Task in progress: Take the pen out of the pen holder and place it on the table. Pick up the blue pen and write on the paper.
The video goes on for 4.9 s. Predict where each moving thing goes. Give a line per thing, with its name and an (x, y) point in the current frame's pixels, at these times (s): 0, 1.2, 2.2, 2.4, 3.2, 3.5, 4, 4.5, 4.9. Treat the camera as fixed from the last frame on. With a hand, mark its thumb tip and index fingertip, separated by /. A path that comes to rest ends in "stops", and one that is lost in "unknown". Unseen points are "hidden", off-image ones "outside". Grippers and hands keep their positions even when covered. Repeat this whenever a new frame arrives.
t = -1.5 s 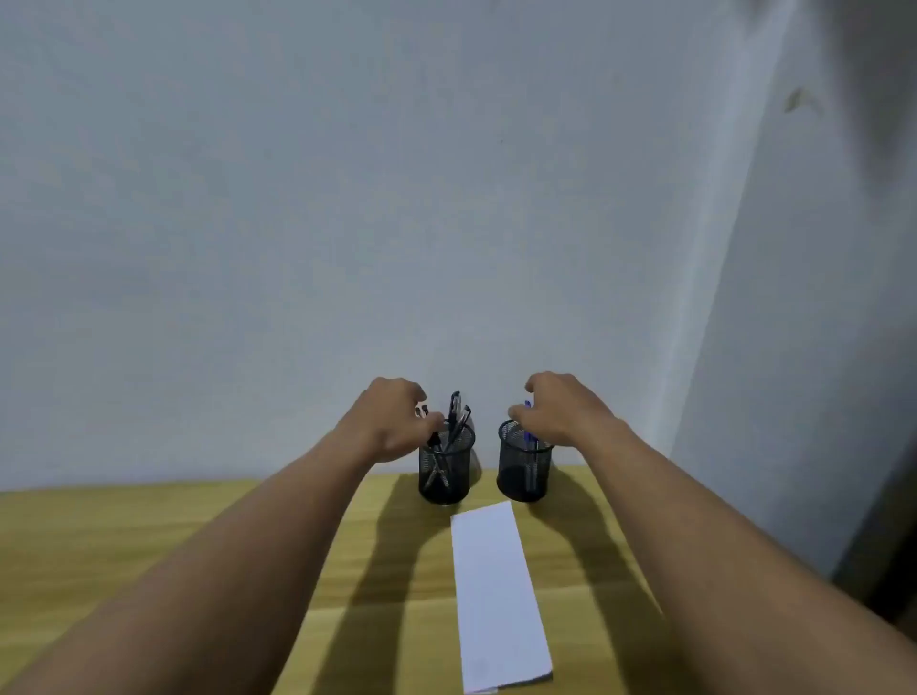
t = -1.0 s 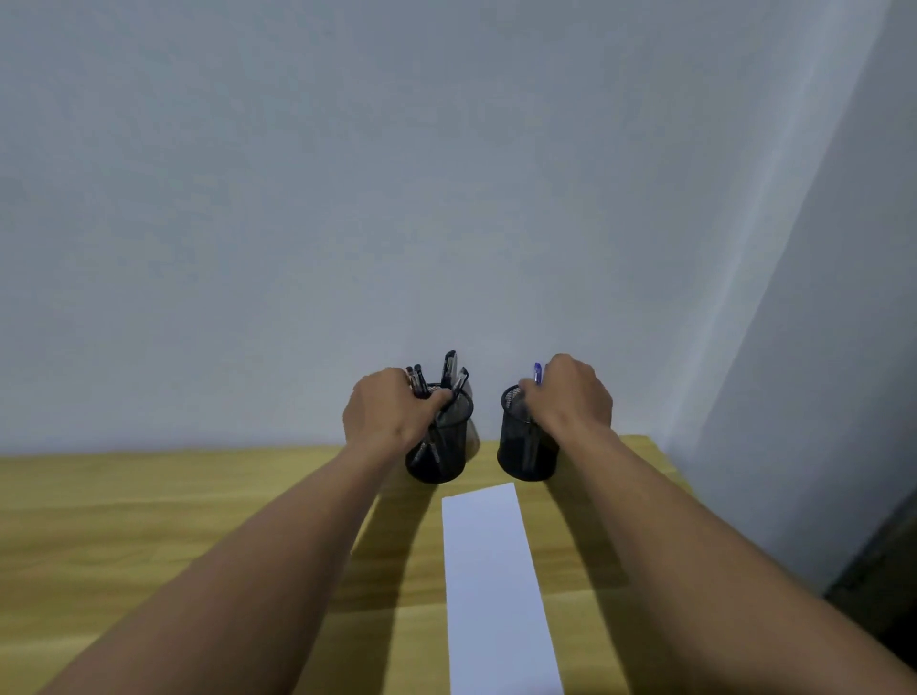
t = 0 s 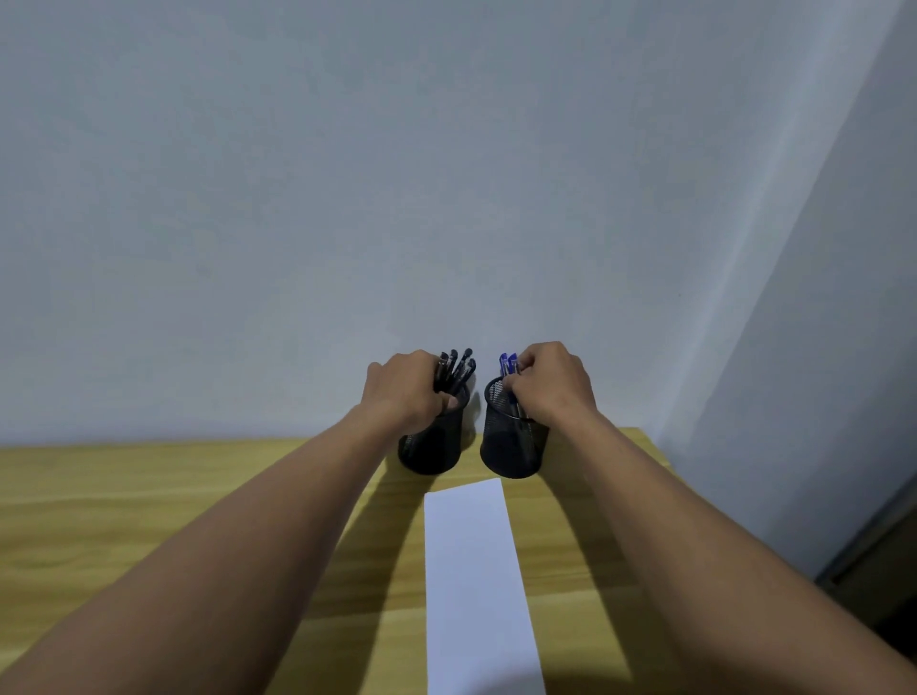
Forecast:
bunch of black pens: (446, 390) (444, 385) (393, 285) (293, 334) (181, 618) (155, 634) (166, 647) stops
blue pen: (516, 398) (519, 395) (490, 311) (423, 327) (280, 629) (283, 640) (277, 643) (305, 617) (342, 579)
blue pen: (509, 398) (512, 395) (481, 309) (409, 325) (266, 633) (259, 642) (241, 644) stops
left hand: (453, 395)/(438, 387) (445, 380)/(433, 382) (414, 264)/(410, 272) (341, 299)/(333, 310) (223, 585)/(203, 585) (218, 584)/(187, 574) (261, 540)/(289, 510) (273, 553)/(305, 550) (296, 546)/(314, 533)
right hand: (517, 383)/(515, 386) (513, 378)/(526, 386) (484, 274)/(491, 269) (420, 282)/(430, 278) (273, 570)/(294, 569) (279, 572)/(300, 577) (261, 612)/(300, 601) (301, 622)/(320, 584) (345, 583)/(336, 550)

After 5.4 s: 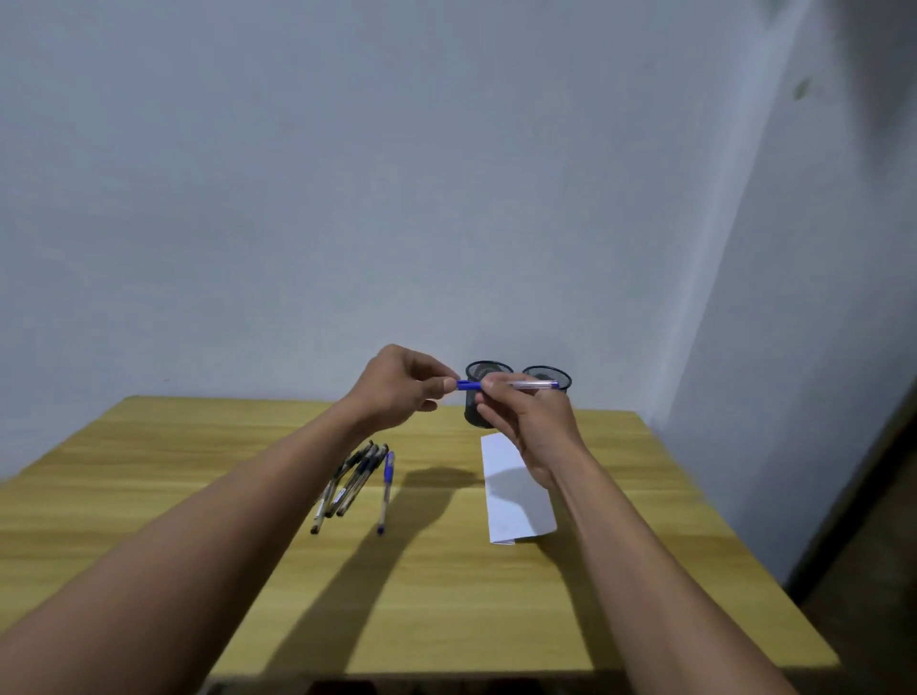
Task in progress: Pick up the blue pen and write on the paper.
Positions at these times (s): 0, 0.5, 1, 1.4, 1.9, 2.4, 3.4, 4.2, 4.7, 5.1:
blue pen: (499, 385) (510, 366) (502, 377) (506, 392) (521, 415) (533, 432) (526, 430) (531, 431) (533, 431) (542, 424)
blue pen cap: hidden hidden hidden hidden (454, 419) (478, 428) stops
left hand: (453, 381)/(457, 381) (459, 366)/(461, 366) (457, 375)/(460, 376) (467, 394)/(468, 397) (443, 425)/(449, 420) (472, 426)/(469, 426) (495, 471)/(487, 449) stops
right hand: (484, 384)/(485, 384) (493, 363)/(492, 368) (482, 375)/(481, 378) (488, 391)/(488, 392) (503, 414)/(499, 414) (519, 425)/(508, 433) (502, 435)/(506, 439) (507, 438)/(512, 442) (511, 435)/(515, 442) (517, 426)/(520, 433)

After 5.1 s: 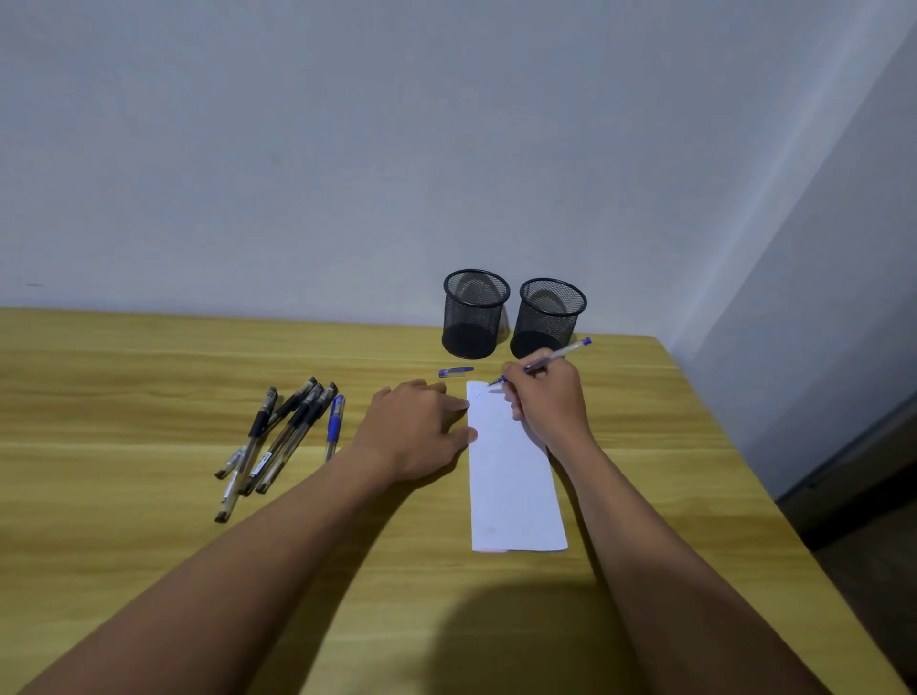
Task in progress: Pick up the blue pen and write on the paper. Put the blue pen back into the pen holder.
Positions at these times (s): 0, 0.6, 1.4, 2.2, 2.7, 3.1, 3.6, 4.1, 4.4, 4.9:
blue pen: (542, 363) (549, 343) (550, 335) (504, 350) (590, 276) (578, 276) (563, 303) stops
blue pen: (331, 447) (331, 447) (331, 447) (331, 447) (331, 447) (331, 447) (331, 447) (331, 447) (331, 447) (329, 483)
blue pen cap: (456, 371) (466, 368) (495, 343) hidden hidden hidden hidden hidden hidden hidden
left hand: (478, 427)/(467, 397) (457, 362)/(456, 361) (486, 349)/(491, 345) (455, 329)/(459, 329) (550, 336)/(544, 344) (565, 330)/(543, 315) (577, 325)/(551, 319) (441, 396)/(415, 360) (340, 477)/(330, 456) (327, 464)/(338, 447)
right hand: (509, 366)/(512, 375) (524, 338)/(522, 346) (524, 333)/(524, 336) (517, 354)/(515, 351) (587, 273)/(588, 276) (582, 268)/(585, 265) (607, 260)/(603, 252) (474, 341)/(470, 328) (372, 426)/(359, 403) (362, 431)/(352, 423)

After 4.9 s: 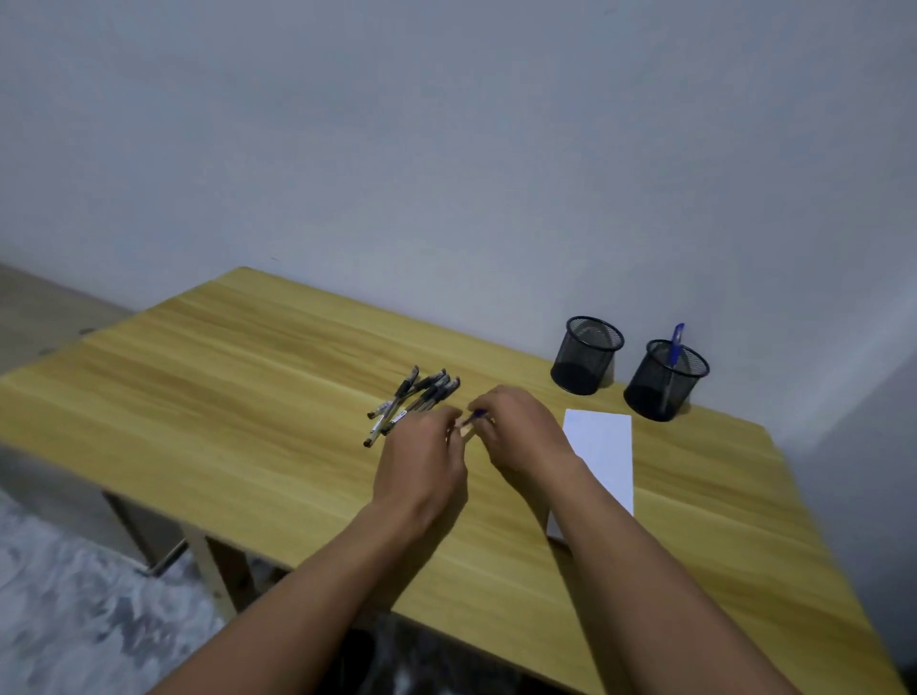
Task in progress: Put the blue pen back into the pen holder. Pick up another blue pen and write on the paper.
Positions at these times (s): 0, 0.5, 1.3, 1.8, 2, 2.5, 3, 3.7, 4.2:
blue pen: (466, 426) (589, 369) (627, 370) (623, 384) (687, 408) (621, 417) (630, 426) (619, 432) (620, 436)
blue pen cap: hidden hidden hidden hidden (528, 354) (560, 398) stops
left hand: (455, 423)/(462, 415) (535, 388)/(537, 384) (571, 361)/(576, 357) (570, 374)/(575, 374) (524, 355)/(526, 354) (556, 399)/(559, 396) (561, 413)/(558, 404) (569, 458)/(566, 434) (569, 459)/(566, 434)
right hand: (479, 414)/(470, 408) (564, 377)/(571, 373) (593, 358)/(586, 361) (589, 373)/(584, 380) (646, 390)/(642, 394) (594, 406)/(585, 412) (608, 411)/(595, 416) (590, 427)/(592, 435) (589, 433)/(593, 443)

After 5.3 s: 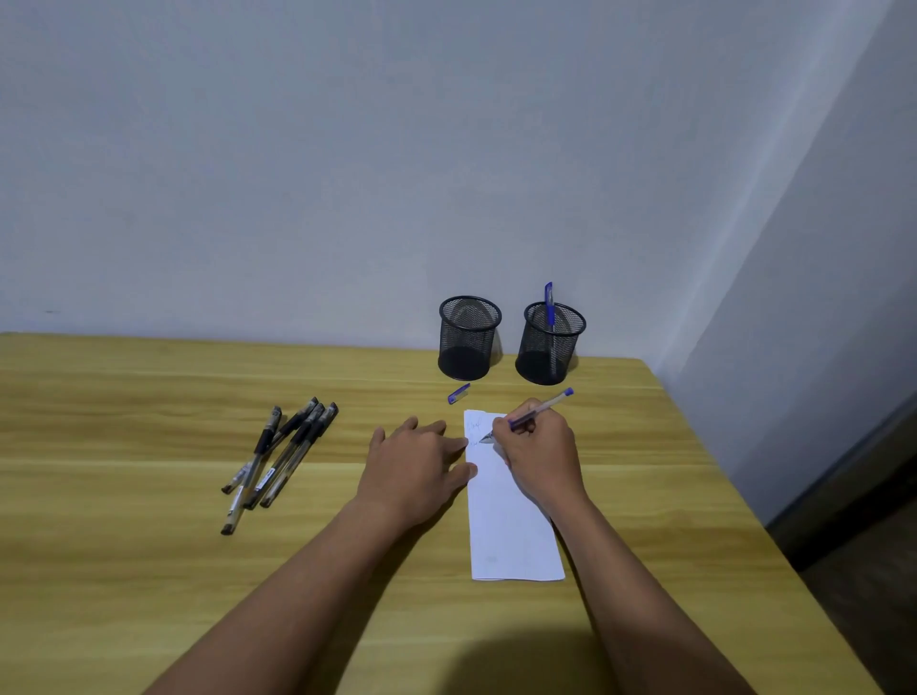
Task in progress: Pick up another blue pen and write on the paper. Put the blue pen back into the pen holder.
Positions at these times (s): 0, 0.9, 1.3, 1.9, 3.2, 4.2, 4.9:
blue pen: (527, 416) (539, 411) (540, 403) (589, 362) (548, 365) (566, 319) (566, 319)
blue pen cap: (458, 393) (461, 392) (467, 385) (497, 350) hidden hidden hidden
left hand: (474, 462)/(466, 433) (454, 391)/(445, 389) (452, 390)/(454, 390) (478, 356)/(482, 353) (503, 331)/(506, 319) (564, 348)/(545, 327) (401, 405)/(377, 366)
right hand: (500, 420)/(505, 431) (510, 410)/(511, 420) (509, 404)/(507, 410) (554, 353)/(549, 358) (542, 367)/(537, 361) (593, 286)/(590, 287) (445, 361)/(444, 349)

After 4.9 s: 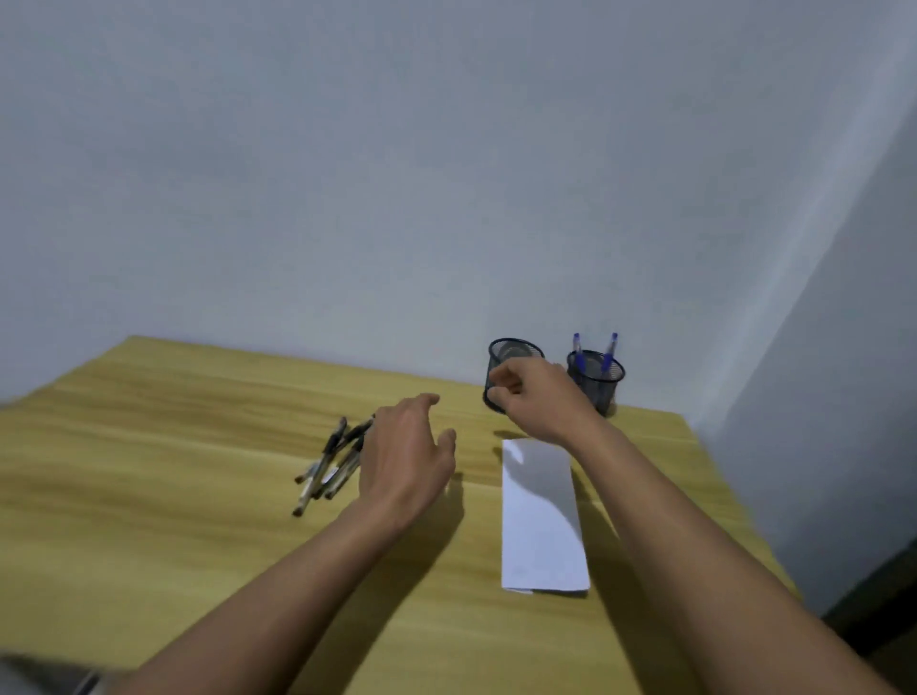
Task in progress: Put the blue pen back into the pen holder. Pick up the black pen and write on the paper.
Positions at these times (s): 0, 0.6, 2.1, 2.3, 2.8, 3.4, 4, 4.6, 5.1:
black pen: hidden (313, 470) (532, 390) (539, 387) (548, 399) (539, 398) (541, 400) (553, 420) (560, 447)
black pen cap: hidden hidden hidden hidden hidden hidden hidden (492, 406) (513, 430)
left hand: (450, 423)/(433, 389) (300, 490)/(298, 480) (480, 395)/(480, 402) (483, 390)/(488, 387) (492, 401)/(498, 397) (485, 395)/(489, 396) (482, 400)/(486, 400) (477, 412)/(484, 406) (490, 420)/(494, 413)
right hand: (491, 390)/(490, 381) (343, 445)/(326, 436) (510, 387)/(505, 394) (513, 388)/(512, 388) (521, 398)/(524, 399) (514, 396)/(513, 398) (516, 397)/(512, 401) (528, 417)/(523, 423) (541, 435)/(533, 442)

